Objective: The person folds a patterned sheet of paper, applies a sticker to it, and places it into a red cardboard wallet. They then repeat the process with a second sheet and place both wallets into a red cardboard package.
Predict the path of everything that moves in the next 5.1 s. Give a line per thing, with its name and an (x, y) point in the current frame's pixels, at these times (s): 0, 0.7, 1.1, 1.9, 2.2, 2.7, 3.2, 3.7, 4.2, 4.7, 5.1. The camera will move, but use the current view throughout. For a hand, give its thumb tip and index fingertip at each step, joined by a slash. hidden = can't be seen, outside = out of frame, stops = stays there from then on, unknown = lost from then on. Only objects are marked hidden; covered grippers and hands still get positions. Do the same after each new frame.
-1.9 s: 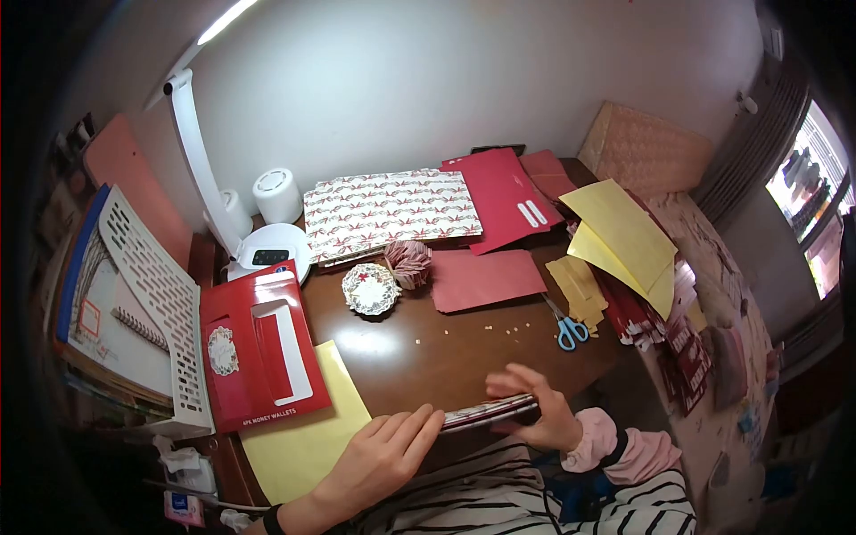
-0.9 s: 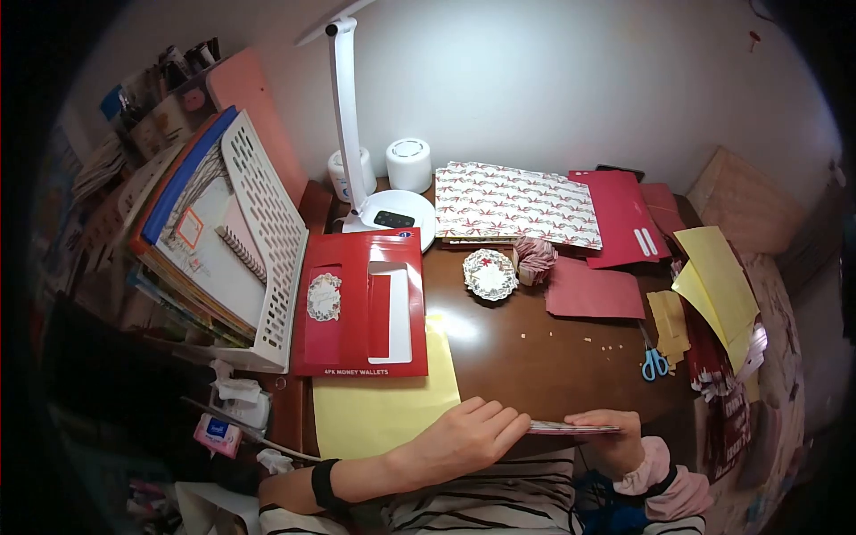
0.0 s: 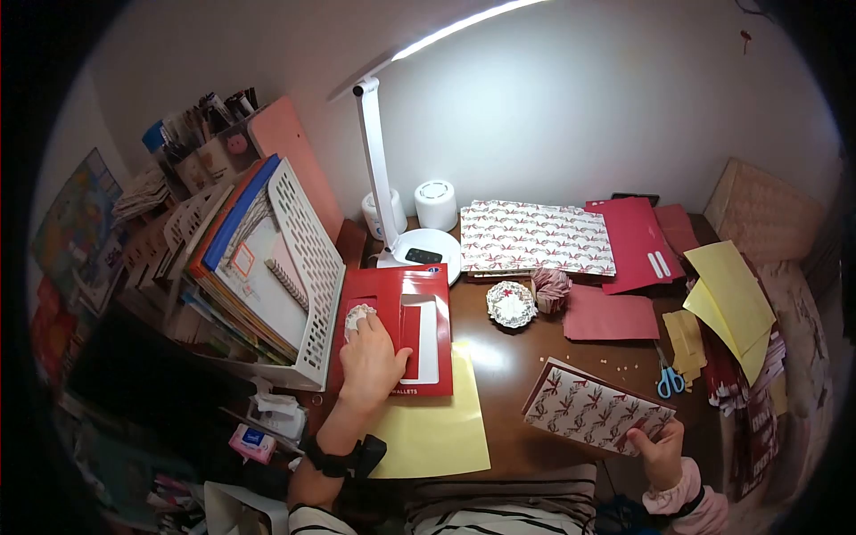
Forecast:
stack of bow-patterned money wallets: (598, 408) (633, 397) (645, 389) (610, 451) (596, 440) (598, 429) (593, 434) (539, 447) (514, 452) (566, 429) (559, 432)
red cardboard window package: (392, 330) (412, 353) (450, 379) (503, 418) (505, 420) (502, 417) (499, 415) (499, 413) (492, 415) (535, 376) (552, 376)
left hand: (402, 350)/(369, 320) (408, 368)/(388, 345) (429, 396)/(422, 366) (484, 423)/(492, 409) (487, 427)/(496, 412) (492, 421)/(494, 411) (492, 418)/(493, 409) (467, 429)/(475, 404) (447, 420)/(455, 401) (469, 358)/(454, 318) (476, 365)/(482, 336)
right hand: (624, 432)/(626, 419) (657, 422)/(655, 415) (671, 414)/(668, 401) (635, 437)/(630, 418) (619, 420)/(612, 399) (614, 412)/(607, 393) (612, 425)/(608, 406) (593, 436)/(584, 425) (569, 448)/(560, 438) (619, 426)/(612, 408) (607, 437)/(602, 414)

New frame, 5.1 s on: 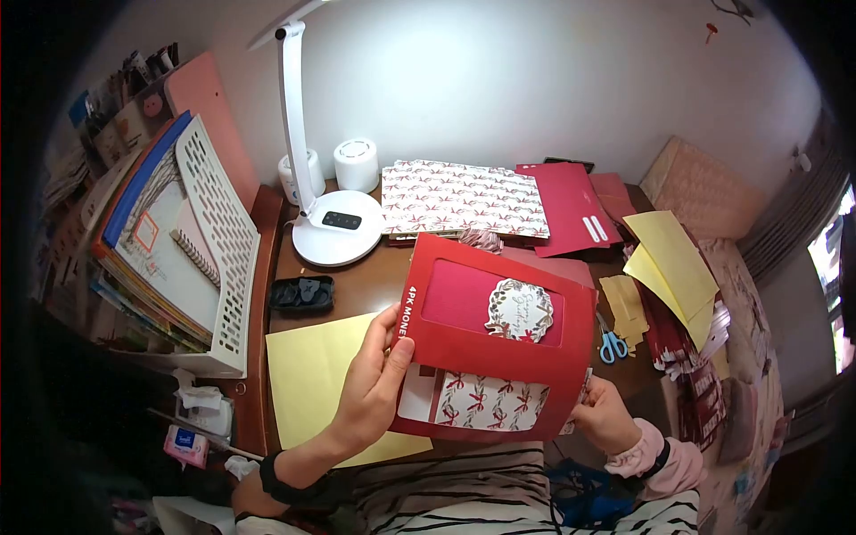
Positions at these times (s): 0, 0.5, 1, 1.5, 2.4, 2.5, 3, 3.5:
stack of bow-patterned money wallets: (503, 404) (491, 411) (489, 423) (487, 438) (482, 442) (483, 444) (491, 448) (479, 436)
red cardboard window package: (492, 345) (496, 347) (508, 354) (518, 367) (513, 371) (516, 374) (523, 375) (510, 361)
left hand: (405, 336)/(409, 303) (460, 399)/(415, 306) (454, 405)/(414, 309) (461, 421)/(432, 322) (454, 422)/(431, 323) (453, 425)/(431, 324) (455, 430)/(444, 335) (438, 410)/(422, 319)
right hand: (557, 407)/(548, 382) (548, 418)/(533, 387) (560, 429)/(527, 394) (567, 427)/(532, 392) (578, 424)/(538, 393) (584, 422)/(544, 390) (599, 404)/(562, 370) (588, 419)/(545, 393)

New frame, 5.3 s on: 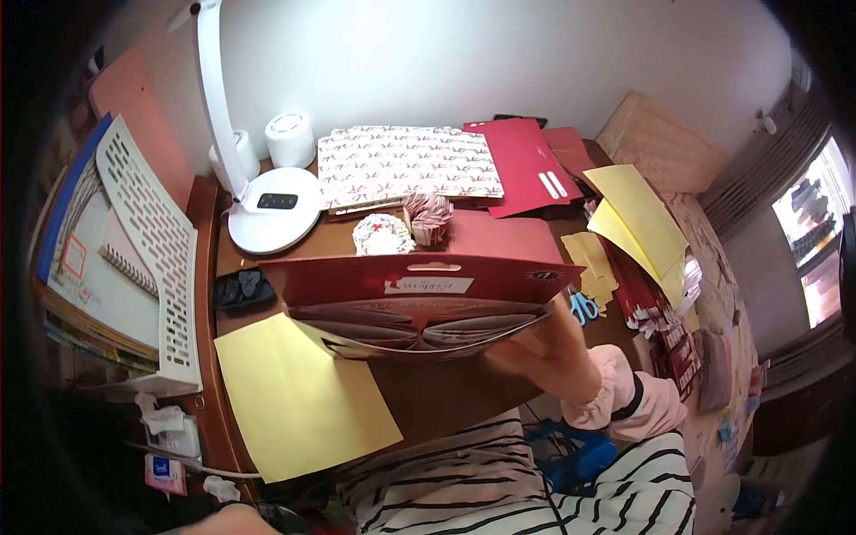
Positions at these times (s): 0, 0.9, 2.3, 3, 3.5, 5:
red cardboard window package: (423, 308) (418, 344) (438, 387) (440, 393) stops
left hand: outside (342, 397)/(361, 392) (373, 438)/(391, 436) (387, 469)/(408, 449) (389, 470)/(402, 447) (386, 462)/(407, 446)
right hand: (491, 346)/(505, 276) (473, 365)/(489, 305) (531, 435)/(518, 423) (510, 419)/(488, 403) (514, 422)/(491, 413) (517, 426)/(522, 402)

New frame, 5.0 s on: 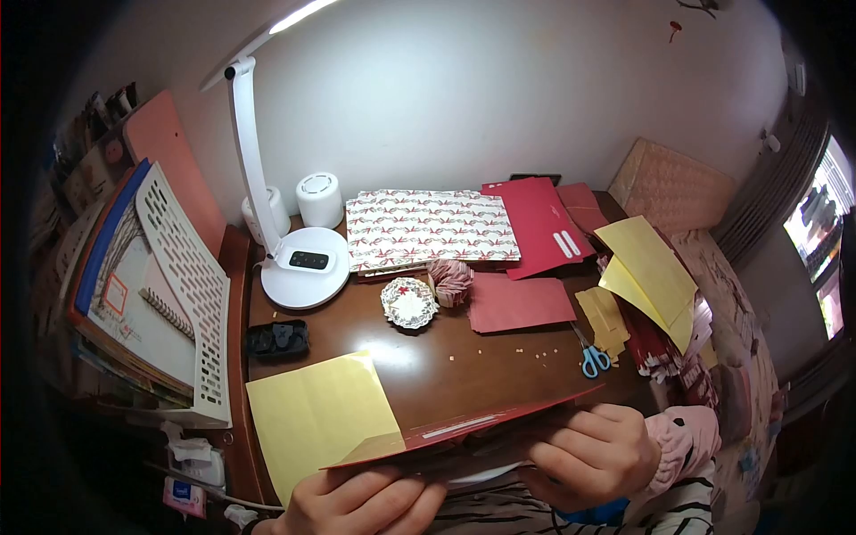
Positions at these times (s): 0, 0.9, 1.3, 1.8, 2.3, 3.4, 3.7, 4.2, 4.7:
red cardboard window package: (461, 443) (466, 439) (464, 438) (459, 435) (457, 430) (463, 375) (468, 376) (486, 384) (494, 393)
left hand: (413, 496)/(432, 482) (426, 488)/(429, 480) (427, 489)/(431, 479) (417, 488)/(426, 476) (413, 469)/(419, 454) (361, 395)/(357, 368) (365, 400)/(364, 375) (381, 408)/(381, 380) (388, 417)/(367, 401)
right hand: (526, 468)/(530, 448) (541, 460)/(547, 438) (541, 468)/(531, 432) (532, 464)/(519, 424) (519, 460)/(510, 424) (529, 396)/(535, 354) (529, 390)/(534, 350) (561, 395)/(561, 357) (570, 389)/(595, 362)

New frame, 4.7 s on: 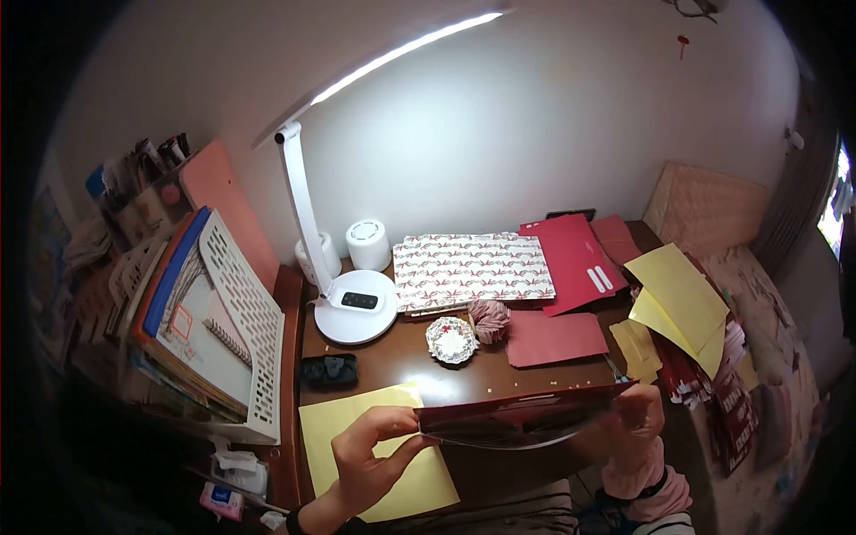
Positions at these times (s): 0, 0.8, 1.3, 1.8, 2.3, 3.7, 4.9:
red cardboard window package: (519, 419) (520, 423) (521, 419) (500, 409) (495, 396) (491, 401) (510, 406)
left hand: (424, 437)/(407, 422) (414, 440)/(408, 430) (421, 440)/(410, 432) (426, 438)/(416, 427) (420, 436)/(416, 424) (459, 455)/(472, 433) (493, 457)/(507, 433)
right hand: (592, 416)/(618, 391) (596, 431)/(607, 410) (608, 416)/(617, 406) (495, 455)/(486, 439) (471, 445)/(447, 424) (489, 440)/(496, 422) (548, 425)/(553, 416)

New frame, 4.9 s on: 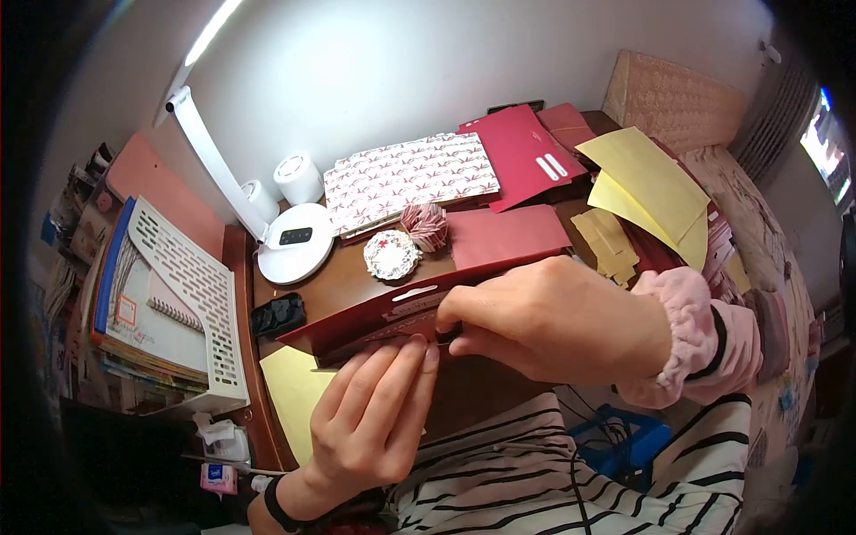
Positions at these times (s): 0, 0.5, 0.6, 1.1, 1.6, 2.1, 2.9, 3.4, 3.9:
red cardboard window package: (417, 318) (422, 311) (422, 308) (422, 306) (423, 304) (421, 299) (432, 312) (416, 308) (415, 305)
left hand: (411, 384)/(421, 353) (405, 378)/(416, 353) (406, 375)/(417, 349) (440, 364)/(451, 330) (437, 362)/(448, 325) (436, 354)/(450, 320) (403, 353)/(407, 322) (349, 336)/(345, 316) (345, 336)/(337, 315)
right hand: (468, 338)/(474, 327) (517, 323)/(506, 312) (513, 321)/(503, 310) (514, 311)/(512, 296) (524, 303)/(516, 289) (519, 334)/(504, 301) (521, 348)/(497, 315) (516, 338)/(495, 304) (511, 330)/(493, 299)

